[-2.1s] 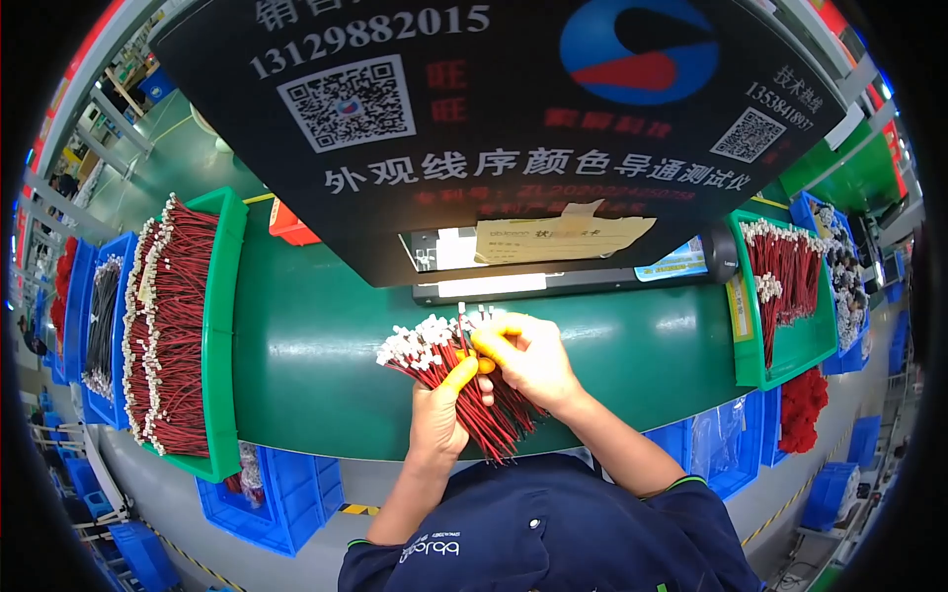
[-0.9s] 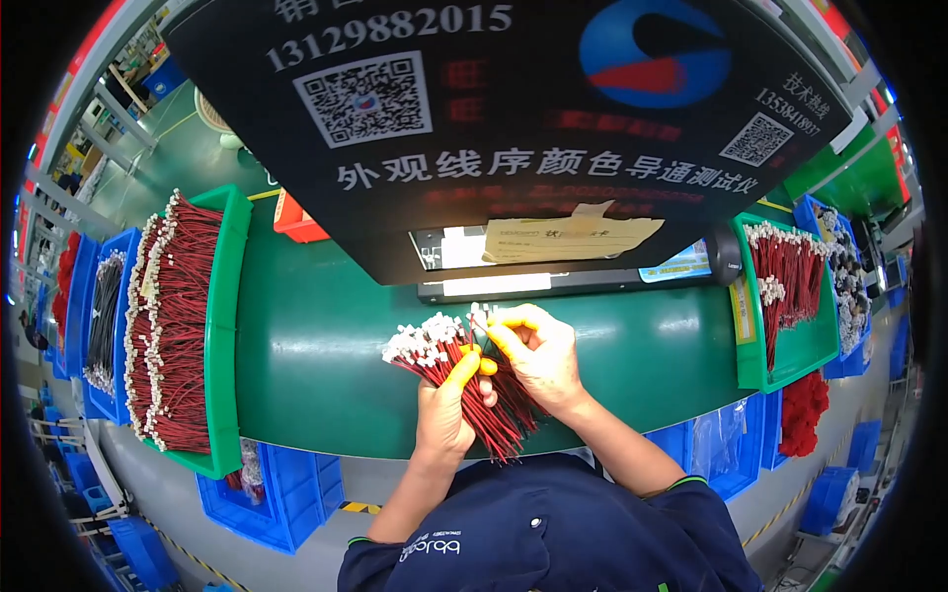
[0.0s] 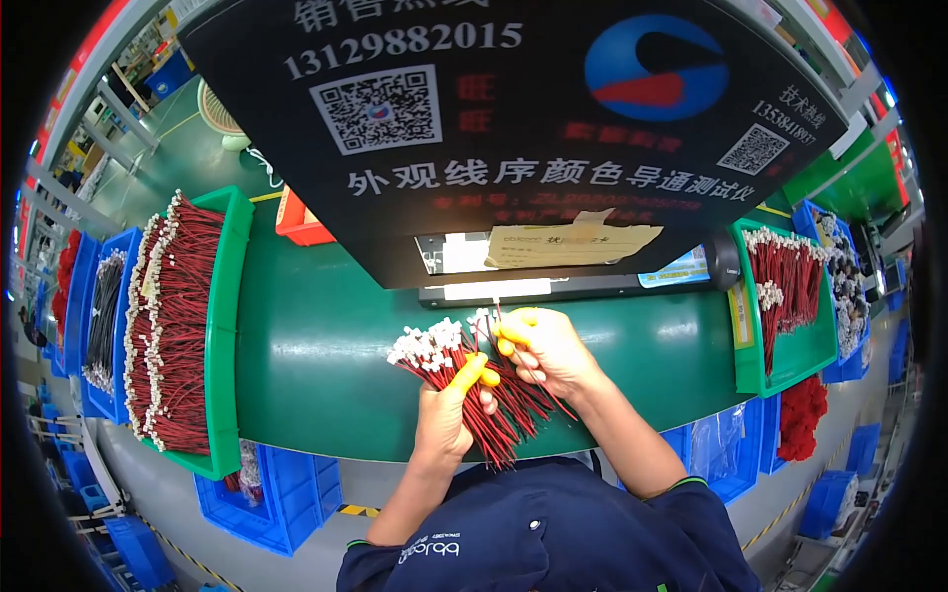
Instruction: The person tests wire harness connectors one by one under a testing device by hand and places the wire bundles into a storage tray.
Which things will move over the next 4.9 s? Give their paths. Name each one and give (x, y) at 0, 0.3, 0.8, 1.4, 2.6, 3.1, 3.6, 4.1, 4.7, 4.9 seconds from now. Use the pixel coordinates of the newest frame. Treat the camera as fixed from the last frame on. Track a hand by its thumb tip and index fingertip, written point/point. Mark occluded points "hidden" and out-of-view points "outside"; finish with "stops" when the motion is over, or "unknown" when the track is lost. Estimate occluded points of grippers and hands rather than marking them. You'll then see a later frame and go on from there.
single red and black wire harness: hidden hidden hidden hidden hidden hidden hidden hidden (507, 354) (534, 360)
left hand: (476, 361)/(476, 359) (475, 362)/(477, 360) (473, 362)/(486, 360) (467, 363)/(470, 351) (468, 361)/(470, 356) (472, 362)/(476, 354) (462, 368)/(466, 358) (476, 370)/(478, 356) (460, 360)/(466, 349) (453, 362)/(459, 353)
right hand: (509, 318)/(504, 331) (520, 297)/(509, 309) (509, 308)/(505, 324) (485, 345)/(479, 348) (515, 298)/(508, 312) (482, 339)/(481, 347) (515, 298)/(514, 318) (497, 330)/(488, 321) (507, 316)/(503, 327) (510, 304)/(509, 317)

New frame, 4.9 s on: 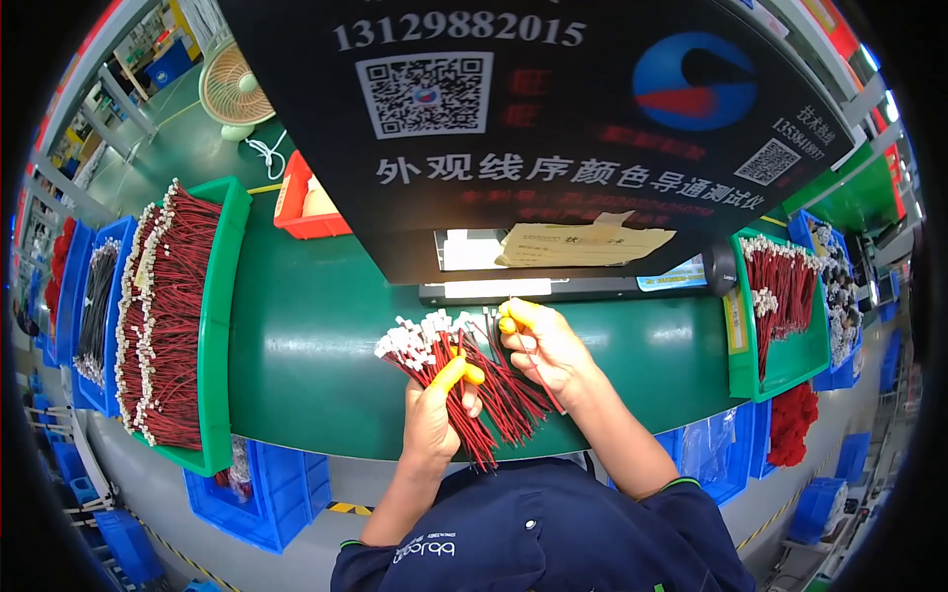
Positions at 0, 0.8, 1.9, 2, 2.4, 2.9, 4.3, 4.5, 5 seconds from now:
single red and black wire harness: hidden hidden hidden hidden hidden hidden (494, 350) (536, 360) hidden
left hand: (452, 361)/(458, 352) (471, 366)/(478, 358) (462, 367)/(468, 360) (461, 366)/(467, 357) (475, 369)/(480, 356) (468, 364)/(468, 352) (455, 360)/(463, 352) (435, 359)/(442, 346) (461, 365)/(466, 355)
right hand: (511, 303)/(509, 317) (500, 318)/(494, 331) (514, 299)/(502, 315) (512, 304)/(499, 319) (495, 329)/(491, 322) (497, 334)/(493, 325) (505, 323)/(496, 335) (517, 302)/(507, 315) (495, 334)/(488, 327)

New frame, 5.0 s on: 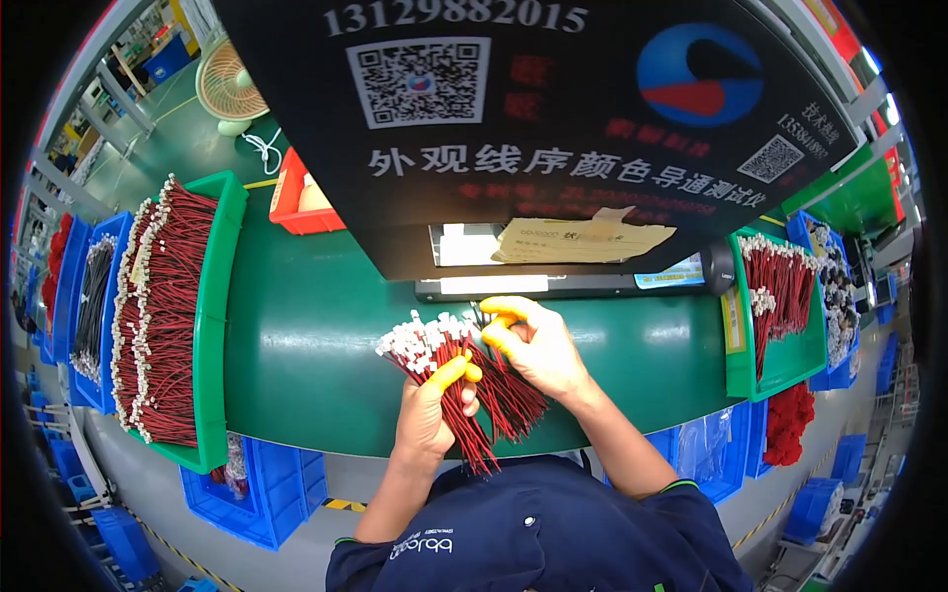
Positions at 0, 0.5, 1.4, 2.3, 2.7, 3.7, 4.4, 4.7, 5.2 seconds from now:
left hand: (457, 362)/(462, 352) (460, 355)/(466, 346) (466, 358)/(467, 347) (454, 359)/(460, 349) (459, 361)/(461, 351) (450, 362)/(453, 350) (467, 362)/(468, 356) (469, 362)/(470, 352) (473, 370)/(478, 365)
right hand: (492, 331)/(485, 324) (489, 336)/(483, 343) (491, 329)/(487, 336) (511, 295)/(504, 310) (502, 303)/(491, 316) (511, 298)/(505, 310) (514, 291)/(507, 307) (483, 338)/(479, 334) (519, 291)/(511, 308)

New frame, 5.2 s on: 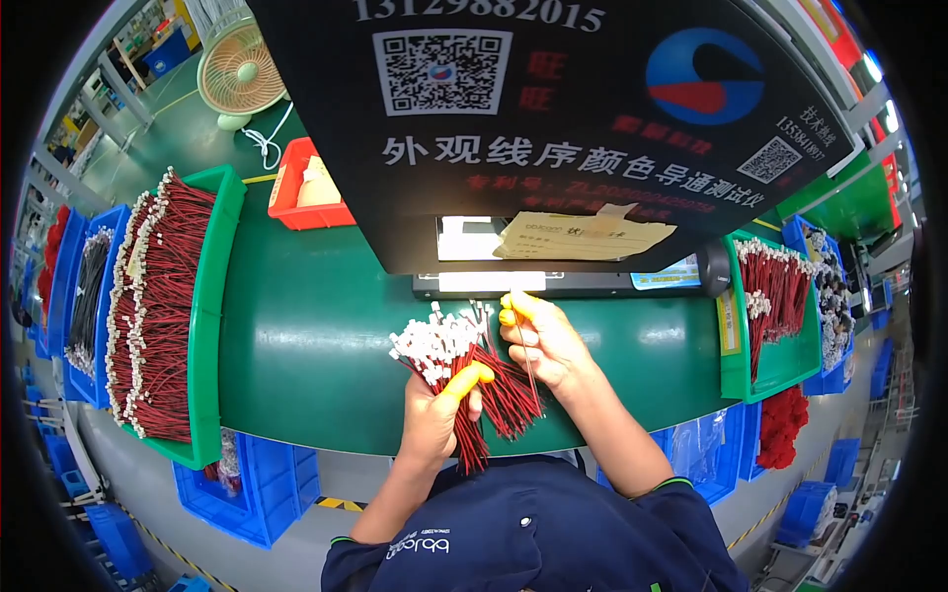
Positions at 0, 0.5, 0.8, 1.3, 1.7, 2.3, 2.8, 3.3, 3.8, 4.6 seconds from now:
bundle of red and black wires with white connectors: (447, 382) (446, 382) (443, 380) (441, 381) (445, 381) (438, 379) (443, 381) (446, 385) (454, 383) (384, 388)
left hand: (470, 367)/(476, 363) (461, 361)/(463, 346) (453, 353)/(457, 346) (455, 360)/(461, 352) (455, 355)/(462, 347) (459, 358)/(458, 348) (453, 356)/(461, 349) (462, 363)/(468, 353) (472, 363)/(477, 354) (415, 376)/(418, 365)
right hand: (517, 289)/(509, 306) (484, 335)/(479, 324) (487, 331)/(484, 338) (495, 311)/(489, 315) (478, 340)/(473, 338) (499, 313)/(492, 320) (513, 288)/(505, 309) (474, 335)/(473, 337) (505, 344)/(497, 337) (518, 299)/(511, 311)

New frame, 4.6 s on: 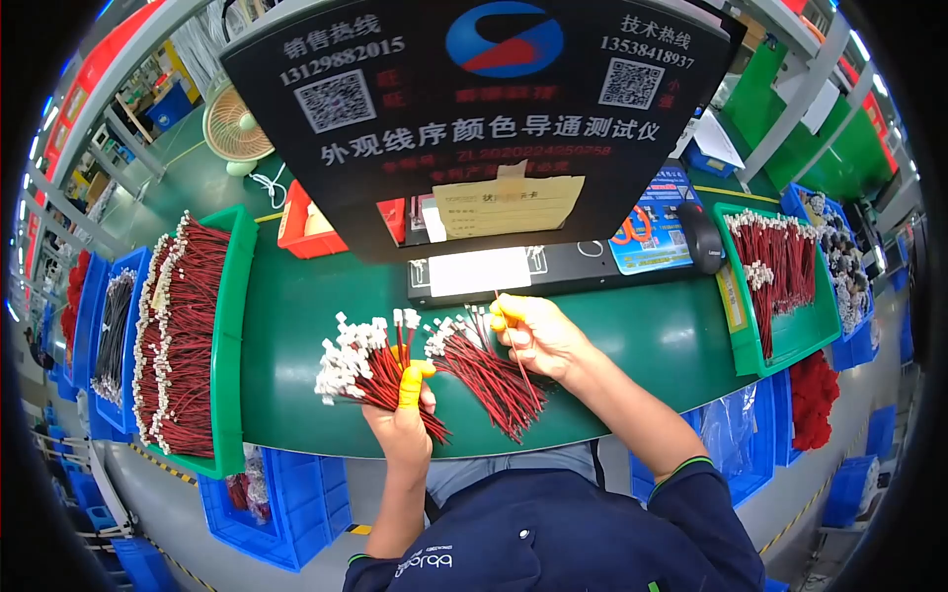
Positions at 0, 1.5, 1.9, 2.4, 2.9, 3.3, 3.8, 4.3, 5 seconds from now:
bundle of red and black wires with white connectors: (382, 385) (336, 490) (372, 488) (341, 496) (338, 491) (324, 494) (341, 491) (322, 504) (451, 372)
left hand: (410, 372)/(413, 362) (297, 480)/(242, 389) (304, 477)/(266, 403) (290, 466)/(264, 406) (294, 456)/(281, 404) (261, 454)/(258, 406) (305, 466)/(312, 423) (284, 484)/(306, 445) (472, 370)/(473, 360)
right hand: (503, 295)/(498, 308) outside/(416, 569) outside outside unknown

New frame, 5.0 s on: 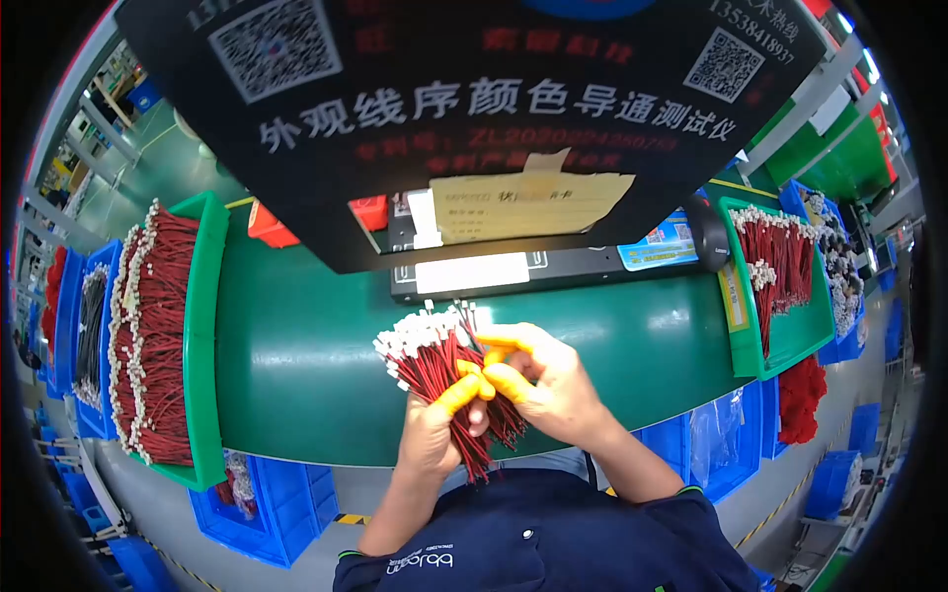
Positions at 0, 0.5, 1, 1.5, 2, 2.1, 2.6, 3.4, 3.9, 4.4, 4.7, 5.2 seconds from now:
bundle of red and black wires with white connectors: (441, 382) (421, 371) (418, 372) (431, 371) (409, 375) (410, 376) (433, 377) (413, 375) (420, 374) (430, 382) (402, 388) (415, 376)
left hand: (465, 380)/(466, 368) (445, 361)/(458, 345) (438, 359)/(440, 348) (450, 358)/(455, 345) (433, 363)/(436, 354) (437, 361)/(438, 354) (454, 361)/(461, 350) (432, 355)/(444, 345) (439, 356)/(441, 346) (445, 376)/(452, 366) (424, 375)/(427, 366) (434, 365)/(438, 354)
right hand: (495, 366)/(487, 342) (495, 297)/(487, 314) (486, 298)/(475, 313) (462, 331)/(460, 338) (493, 289)/(482, 300) (493, 287)/(482, 297) (479, 306)/(477, 321) (487, 293)/(479, 309) (457, 330)/(451, 318) (493, 284)/(486, 304) (487, 290)/(480, 312) (493, 289)/(481, 304)

